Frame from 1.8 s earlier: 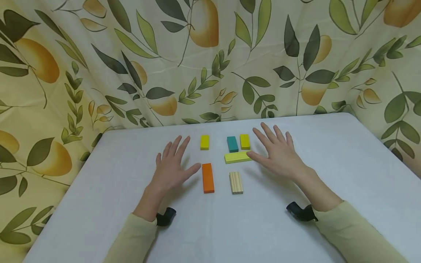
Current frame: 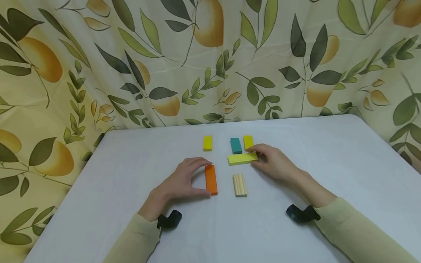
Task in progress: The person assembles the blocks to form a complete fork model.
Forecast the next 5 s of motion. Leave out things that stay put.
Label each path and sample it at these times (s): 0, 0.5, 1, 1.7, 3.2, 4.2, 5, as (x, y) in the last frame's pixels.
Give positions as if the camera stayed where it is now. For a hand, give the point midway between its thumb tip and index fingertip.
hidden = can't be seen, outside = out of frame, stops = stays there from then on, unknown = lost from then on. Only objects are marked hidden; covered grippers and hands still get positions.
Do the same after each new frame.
long orange block: (211, 180) (212, 180) (211, 179) (220, 179) (227, 179) stops
long lime-yellow block: (243, 159) (242, 159) (241, 157) (233, 156) (227, 159) stops
left hand: (220, 178) (220, 182) (220, 180) (229, 181) (235, 182) stops
right hand: (257, 157) (258, 158) (257, 156) (249, 156) (243, 159) stops

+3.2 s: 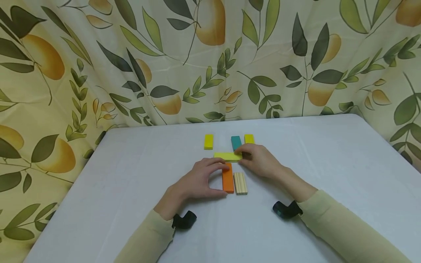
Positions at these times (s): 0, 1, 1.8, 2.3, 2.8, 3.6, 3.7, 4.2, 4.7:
left hand: (236, 181) (236, 181) (236, 180) (236, 180) (236, 181) (235, 178) (234, 176) (232, 168) (237, 170)
right hand: (244, 157) (244, 158) (244, 158) (244, 158) (245, 158) (247, 157) (248, 156) (248, 162) (245, 177)

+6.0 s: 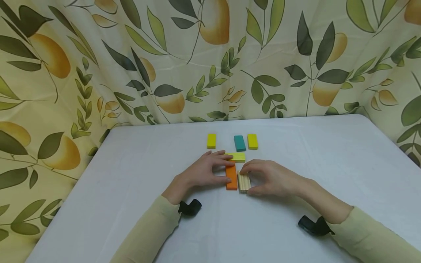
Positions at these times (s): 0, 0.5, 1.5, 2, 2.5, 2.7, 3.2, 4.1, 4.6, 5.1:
striped natural wood block: (244, 183) (243, 184) (235, 196) (234, 202) (234, 204) (234, 204) (235, 204) (234, 201) stops
right hand: (250, 184) (249, 185) (242, 199) (242, 204) (242, 208) (242, 207) (243, 207) (242, 203) stops

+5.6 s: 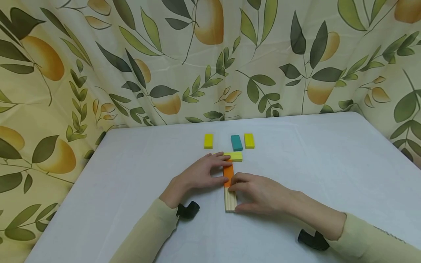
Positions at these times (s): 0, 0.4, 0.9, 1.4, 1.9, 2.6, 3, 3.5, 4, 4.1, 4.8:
right hand: (239, 202) (240, 199) (247, 178) (250, 162) (250, 147) (254, 139) (255, 141) stops

